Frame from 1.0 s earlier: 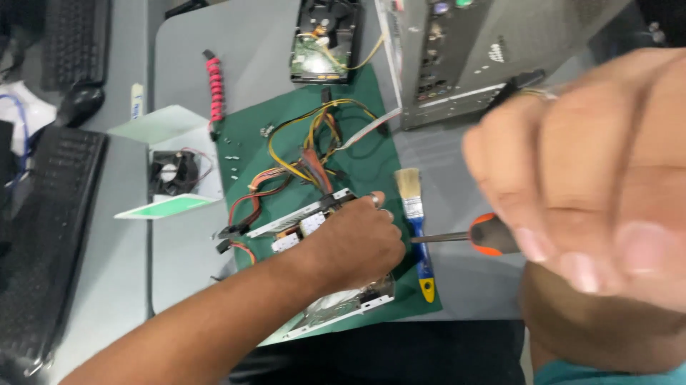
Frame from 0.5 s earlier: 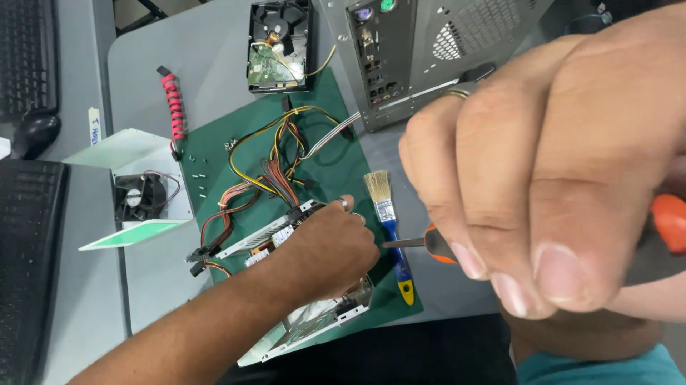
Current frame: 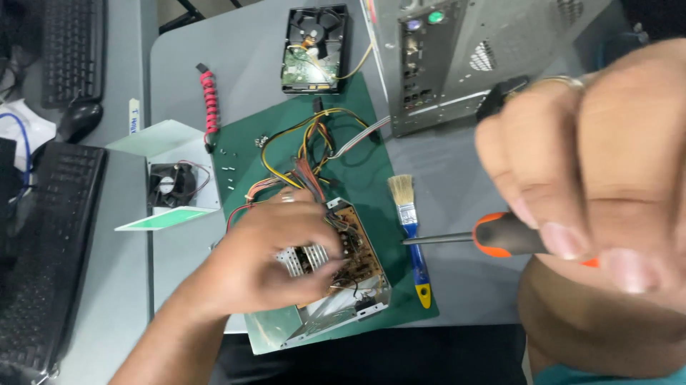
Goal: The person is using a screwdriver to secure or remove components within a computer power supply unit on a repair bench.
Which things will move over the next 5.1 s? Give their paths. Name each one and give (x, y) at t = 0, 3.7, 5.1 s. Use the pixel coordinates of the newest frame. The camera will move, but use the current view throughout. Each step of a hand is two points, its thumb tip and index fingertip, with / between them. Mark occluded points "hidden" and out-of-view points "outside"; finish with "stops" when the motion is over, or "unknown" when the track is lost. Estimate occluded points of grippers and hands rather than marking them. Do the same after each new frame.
left hand: (332, 259)/(328, 264) (143, 245)/(186, 242) (145, 259)/(186, 247)

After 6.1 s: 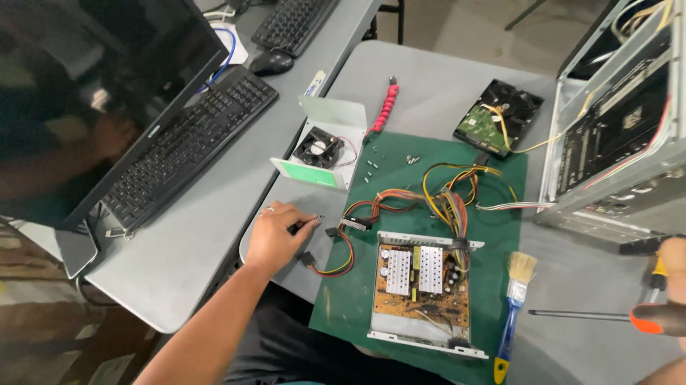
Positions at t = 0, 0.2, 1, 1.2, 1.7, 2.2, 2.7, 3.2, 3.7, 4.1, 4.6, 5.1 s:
orange and black screwdriver: (637, 319) (617, 300) (582, 260) (583, 264) (583, 256) (585, 251) (575, 251) (570, 254) (551, 258) stops
left hand: (316, 223)/(314, 223) (291, 213)/(293, 222) (462, 253)/(461, 233) (464, 246)/(466, 235) (463, 249)/(460, 233) (459, 248)/(453, 227) (461, 255)/(462, 236) (459, 248)/(456, 229) (468, 218)/(468, 227) (462, 259)/(465, 241) (466, 256)/(465, 230) (471, 257)/(470, 230)
right hand: (635, 310)/(628, 254) outside (572, 222)/(565, 261) (576, 232)/(564, 268) (584, 220)/(569, 256) (589, 215)/(574, 251) (595, 212)/(577, 250) (596, 209)/(577, 247) (599, 210)/(580, 245) (597, 210)/(579, 244) (603, 205)/(584, 241) (604, 205)/(587, 239)

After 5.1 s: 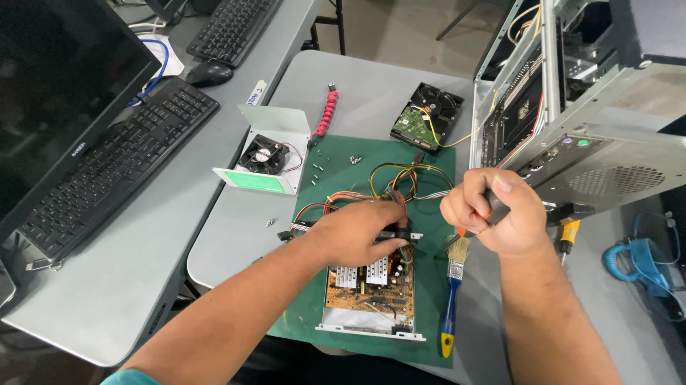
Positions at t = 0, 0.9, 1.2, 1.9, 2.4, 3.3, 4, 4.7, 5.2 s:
orange and black screwdriver: (463, 231) hidden hidden hidden (538, 277) stops
left hand: (403, 243)/(403, 220) (403, 227)/(412, 223) (406, 227)/(416, 221) (415, 218)/(418, 225) (410, 222)/(418, 223) (408, 223)/(421, 217) (408, 221)/(421, 213) (387, 246)/(391, 233) (384, 244)/(388, 239)
right hand: (493, 183)/(486, 214) (447, 208)/(461, 229) (435, 220)/(438, 224) (427, 242)/(430, 236) (417, 242)/(430, 246) (422, 240)/(433, 245) (423, 238)/(430, 240) (421, 244)/(418, 240) (407, 246)/(406, 237)

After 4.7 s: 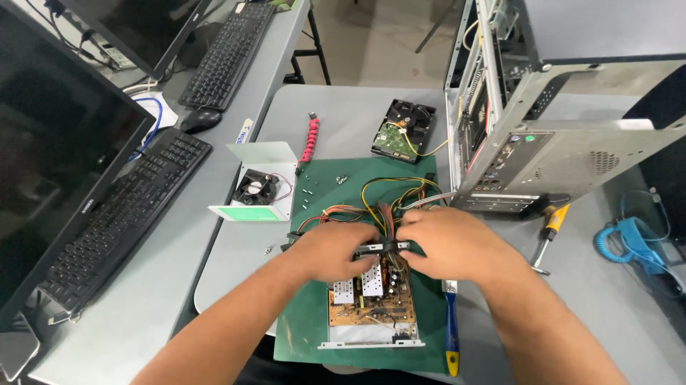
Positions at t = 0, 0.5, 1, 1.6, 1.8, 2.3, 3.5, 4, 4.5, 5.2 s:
left hand: (373, 258)/(377, 245) (371, 256)/(376, 251) (369, 256)/(373, 254) (371, 255)/(367, 259) (369, 253)/(364, 259) (370, 254)/(356, 263) (392, 251)/(389, 248) (397, 251)/(388, 249) (407, 251)/(387, 250) (397, 246)/(378, 248)
right hand: (403, 251)/(403, 248) (391, 255)/(390, 247) (390, 249)/(386, 241) (390, 255)/(378, 234) (384, 256)/(380, 239) (383, 259)/(386, 245) (410, 248)/(410, 247) (411, 251)/(413, 245) (407, 251)/(411, 249) (411, 253)/(413, 251)

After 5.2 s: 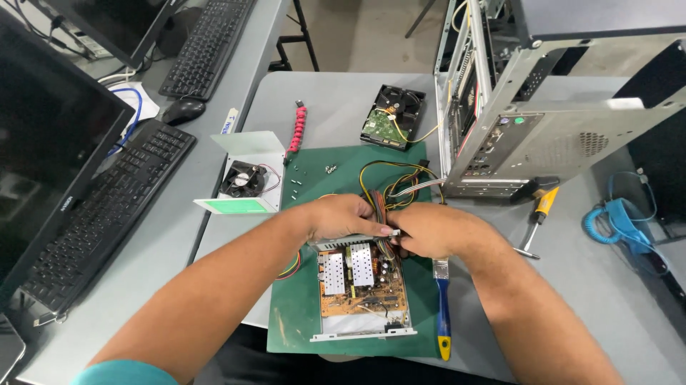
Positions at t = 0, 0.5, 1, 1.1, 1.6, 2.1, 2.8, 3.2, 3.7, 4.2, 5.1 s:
open power supply unit with cables: (361, 286) (363, 287) (359, 288) (355, 284) (346, 280) (346, 290) (342, 291) (343, 292) (346, 292) (353, 290) (342, 293)
left hand: (385, 232)/(367, 235) (384, 238)/(372, 235) (374, 243)/(370, 240) (385, 228)/(350, 233) (372, 223)/(367, 229) (356, 242)/(356, 236) (362, 239)/(349, 245) (357, 243)/(352, 240) (360, 249)/(358, 235) (373, 248)/(369, 232) (361, 236)/(362, 239)
right hand: (400, 238)/(401, 236) (399, 239)/(401, 234) (389, 258)/(398, 248) (377, 261)/(388, 248) (368, 246)/(370, 242) (376, 252)/(381, 256) (368, 257)/(385, 254) (369, 257)/(384, 256) (370, 266)/(389, 258) (375, 251)/(383, 246) (360, 250)/(368, 252)

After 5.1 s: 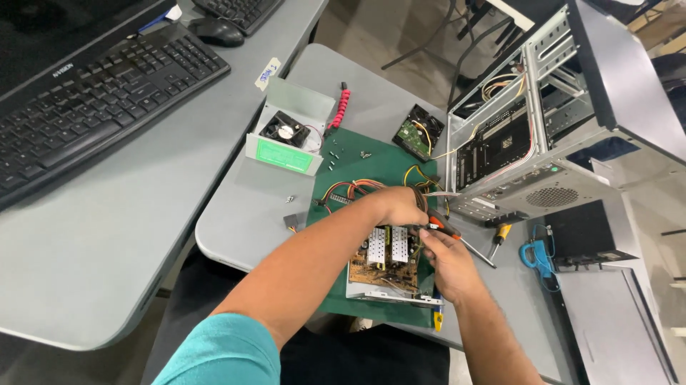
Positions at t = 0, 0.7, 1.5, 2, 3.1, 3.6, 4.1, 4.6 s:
right hand: (418, 229)/(417, 234) (424, 224)/(431, 239) (418, 224)/(425, 237) (425, 228)/(426, 240) (428, 224)/(431, 241) (424, 218)/(425, 236) (414, 237)/(421, 239) (410, 234)/(432, 229)

